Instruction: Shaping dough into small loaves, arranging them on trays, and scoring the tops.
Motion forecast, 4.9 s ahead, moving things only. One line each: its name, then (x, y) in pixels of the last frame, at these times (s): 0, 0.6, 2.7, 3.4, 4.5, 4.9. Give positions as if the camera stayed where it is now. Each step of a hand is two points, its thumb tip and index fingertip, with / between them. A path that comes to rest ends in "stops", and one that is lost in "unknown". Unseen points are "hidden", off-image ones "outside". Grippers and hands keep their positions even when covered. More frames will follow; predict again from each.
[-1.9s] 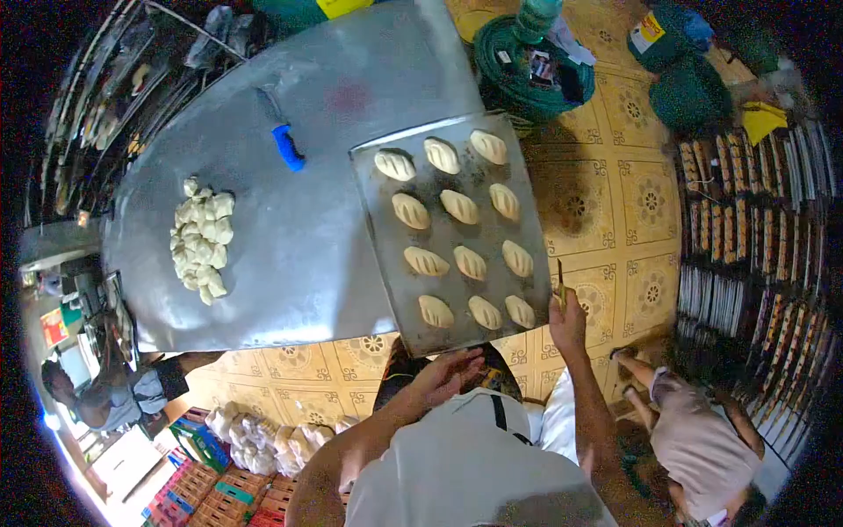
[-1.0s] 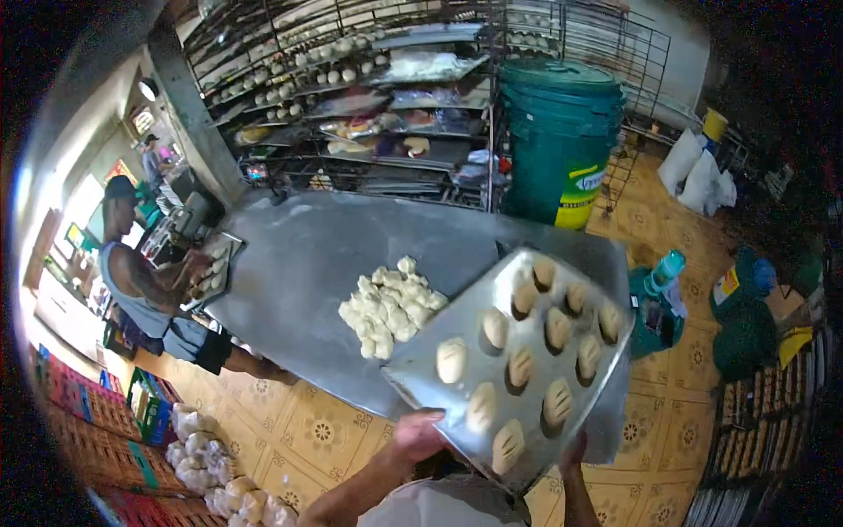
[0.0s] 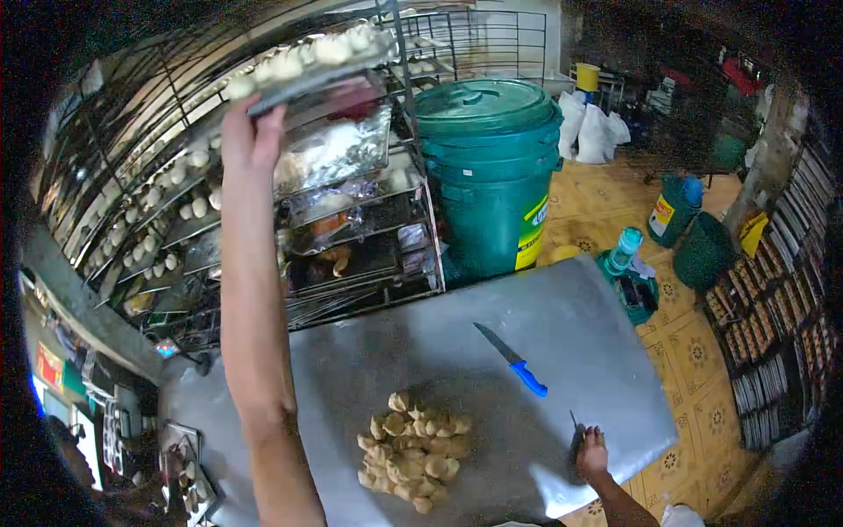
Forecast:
left hand: (261, 100)/(261, 96) (456, 372)/(461, 369) (723, 402)/(721, 402) (756, 394)/(754, 396) (757, 374)/(755, 375) (749, 368)/(744, 362)

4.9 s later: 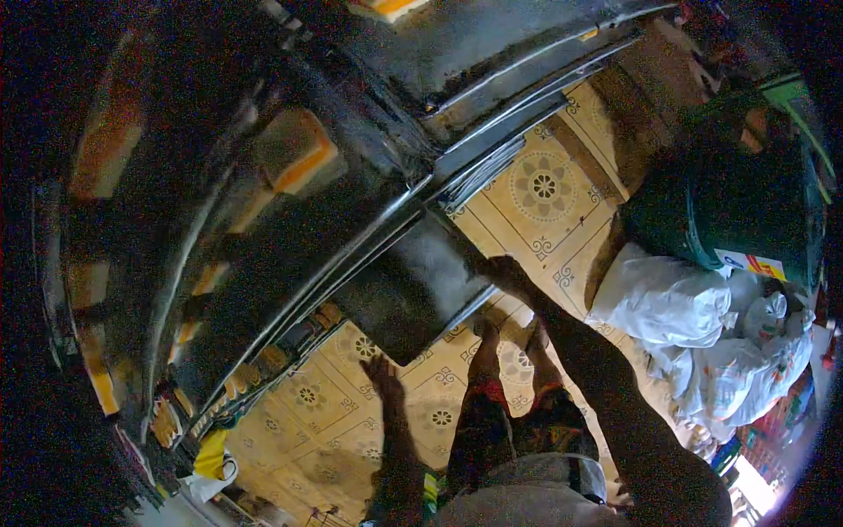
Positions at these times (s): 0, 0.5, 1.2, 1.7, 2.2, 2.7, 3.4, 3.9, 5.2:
stained metal baking tray: (411, 283) (487, 327) (531, 491) outside outside outside outside stops
left hand: (392, 354)/(379, 347) (442, 385)/(444, 379) (548, 521)/(554, 507) outside outside outside outside outside outside
right hand: (484, 269)/(490, 273) (575, 356)/(569, 338) (597, 422)/(592, 417) (585, 513)/(583, 505) outside outside outside outside outside

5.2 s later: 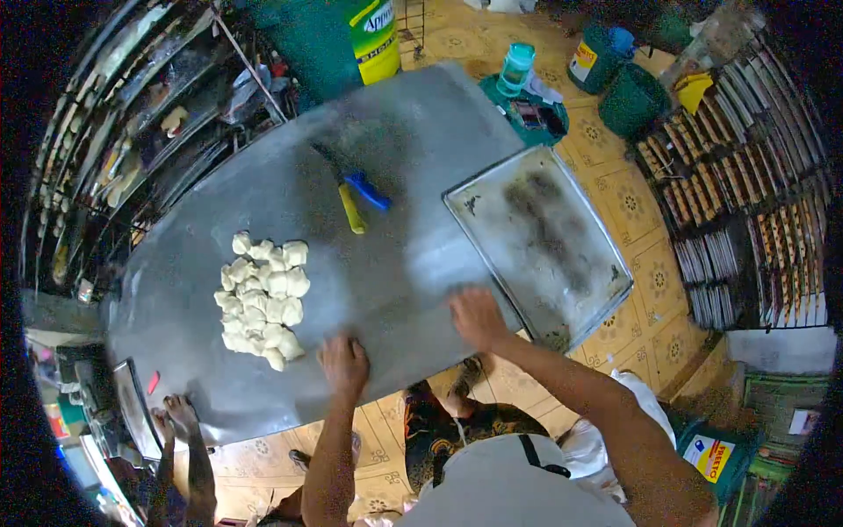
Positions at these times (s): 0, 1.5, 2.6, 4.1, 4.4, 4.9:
small dough loaf: hidden hidden hidden hidden (456, 235) (467, 199)
small dough loaf: hidden hidden hidden hidden (353, 297) (445, 266)
left hand: (355, 334)/(346, 327) (344, 313)/(337, 305) (355, 274)/(338, 265) (368, 292)/(360, 271) (368, 303)/(354, 297) (451, 262)/(438, 259)
right hand: (445, 311)/(441, 304) (433, 281)/(427, 270) (417, 248)/(417, 239) (412, 255)/(412, 241) (463, 246)/(457, 230) (479, 209)/(478, 190)

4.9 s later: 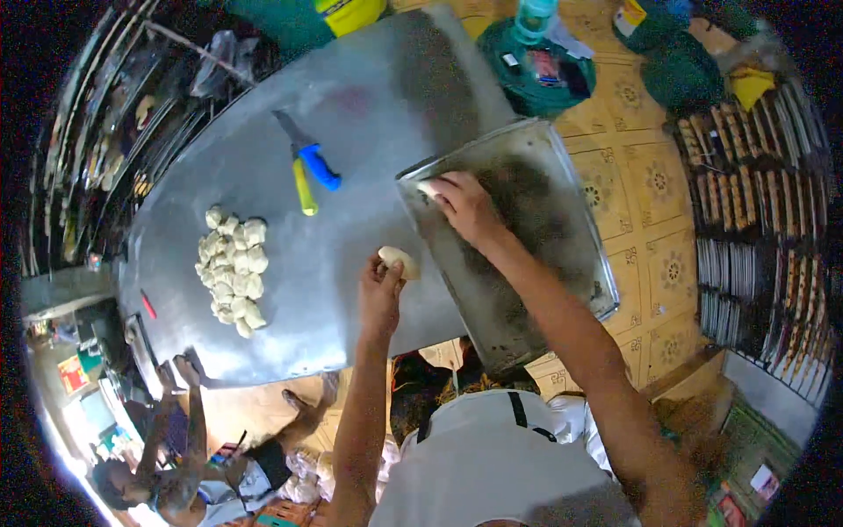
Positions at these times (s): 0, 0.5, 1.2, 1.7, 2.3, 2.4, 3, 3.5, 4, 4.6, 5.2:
small dough loaf: (429, 188) (471, 170) (494, 179) stops
small dough loaf: (398, 262) (447, 192) stops
left hand: (400, 262)/(395, 251) (452, 205)/(446, 179) (252, 257)/(244, 244) (261, 253)/(255, 240) (305, 316)/(295, 305) (309, 295)/(300, 283) (303, 303)/(295, 288) (303, 299)/(294, 282) (301, 276)/(289, 259) (299, 287)/(292, 275) (305, 268)/(288, 255)
right hand: (440, 203)/(441, 182) (485, 184)/(490, 159) (371, 265)/(365, 240) (375, 266)/(372, 240) (396, 314)/(393, 300) (375, 289)/(377, 276) (378, 292)/(374, 281) (393, 274)/(390, 265) (383, 250)/(377, 236) (372, 266)/(368, 255) (374, 234)/(373, 228)

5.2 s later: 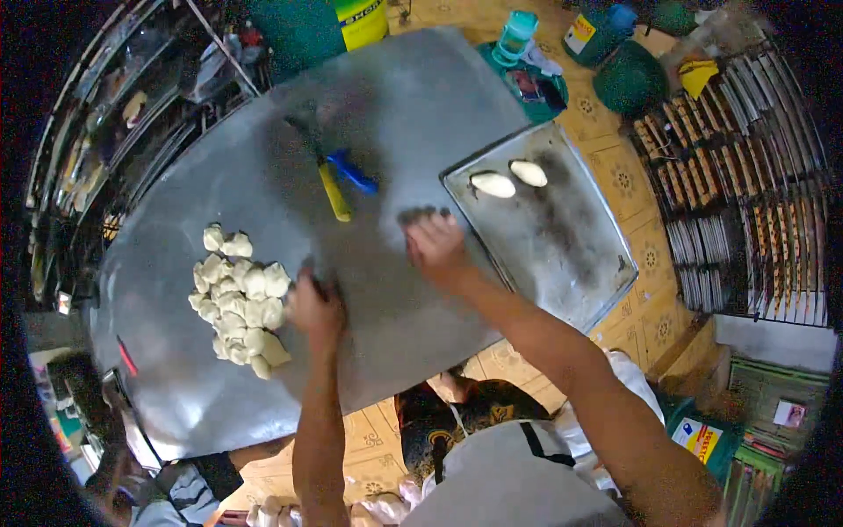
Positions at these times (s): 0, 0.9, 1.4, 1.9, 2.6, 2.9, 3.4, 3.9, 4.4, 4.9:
small dough loaf: hidden hidden hidden hidden (514, 182) (547, 160) stops
small dough loaf: hidden hidden hidden hidden (373, 321) (469, 268) (503, 224) (514, 227) stops
left hand: (328, 289)/(306, 276) (333, 267)/(318, 251) (339, 257)/(317, 238) (357, 255)/(340, 239) (377, 319)/(369, 309) (467, 265)/(461, 259) (463, 292)/(438, 274) (245, 338)/(216, 332) (257, 322)/(245, 316) (333, 362)/(315, 345)
right hand: (412, 239)/(411, 232) (386, 242)/(389, 231) (378, 233)/(379, 220) (386, 227)/(388, 210) (528, 193)/(525, 175) (553, 168)/(557, 147) (509, 239)/(506, 220) (422, 292)/(416, 268) (412, 298)/(408, 271) (458, 330)/(453, 311)

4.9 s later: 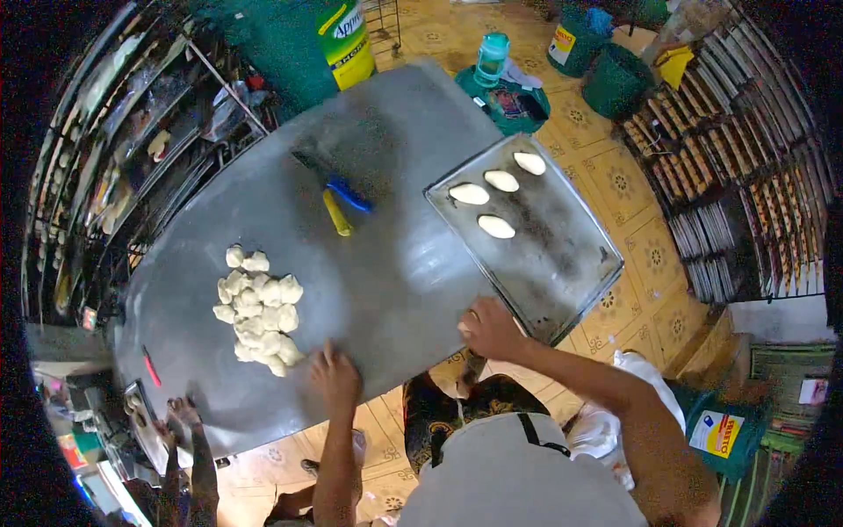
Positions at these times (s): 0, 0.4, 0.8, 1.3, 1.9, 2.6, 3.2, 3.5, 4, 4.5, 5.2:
small dough loaf: hidden hidden hidden hidden hidden hidden hidden hidden hidden (422, 264) (560, 202)
small dough loaf: hidden hidden hidden hidden hidden hidden hidden hidden hidden (342, 305) (532, 209)
left hand: (344, 358)/(328, 342) (353, 344)/(336, 327) (355, 331)/(342, 317) (339, 313)/(327, 295) (342, 305)/(326, 291) (342, 281)/(324, 272) (352, 300)/(337, 294) (352, 271)/(335, 258) (356, 254)/(343, 244) (356, 310)/(347, 300) (542, 220)/(533, 199)
right hand: (454, 323)/(448, 305) (432, 302)/(428, 290) (432, 286)/(428, 279) (429, 272)/(424, 263) (419, 269)/(410, 257) (406, 257)/(402, 247) (406, 278)/(405, 269) (392, 247)/(391, 238) (387, 235)/(389, 222) (436, 273)/(428, 256) (560, 216)/(560, 200)

